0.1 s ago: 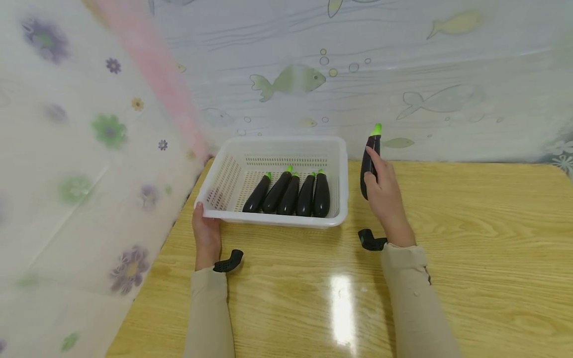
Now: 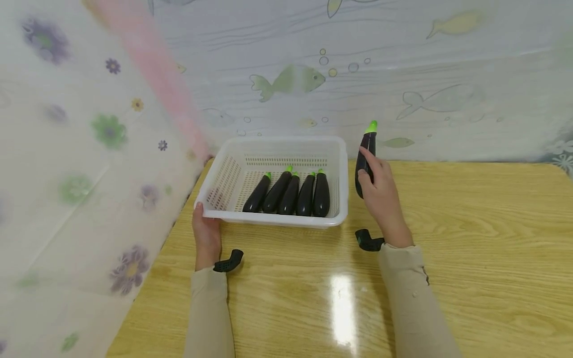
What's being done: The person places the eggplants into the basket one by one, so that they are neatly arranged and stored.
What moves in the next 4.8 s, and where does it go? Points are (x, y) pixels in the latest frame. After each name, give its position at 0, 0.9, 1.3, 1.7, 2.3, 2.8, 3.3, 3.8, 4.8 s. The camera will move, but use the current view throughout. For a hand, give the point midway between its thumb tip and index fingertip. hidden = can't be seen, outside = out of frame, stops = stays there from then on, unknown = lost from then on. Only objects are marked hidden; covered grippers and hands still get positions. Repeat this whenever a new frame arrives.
dark purple eggplant with green stem: (365, 161) (338, 165) (322, 167) (308, 171) (293, 171) (278, 173) (265, 167) (262, 173) (256, 174)
right hand: (358, 158) (326, 167) (310, 174) (296, 178) (282, 176) (267, 177) (255, 174) (253, 180) (250, 186)

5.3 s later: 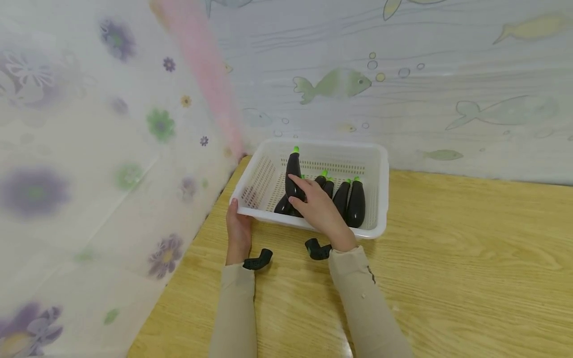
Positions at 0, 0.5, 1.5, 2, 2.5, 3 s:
dark purple eggplant with green stem: (293, 177) (279, 190) stops
right hand: (287, 187) (283, 193) (284, 191) (295, 197) (309, 205) (328, 204)

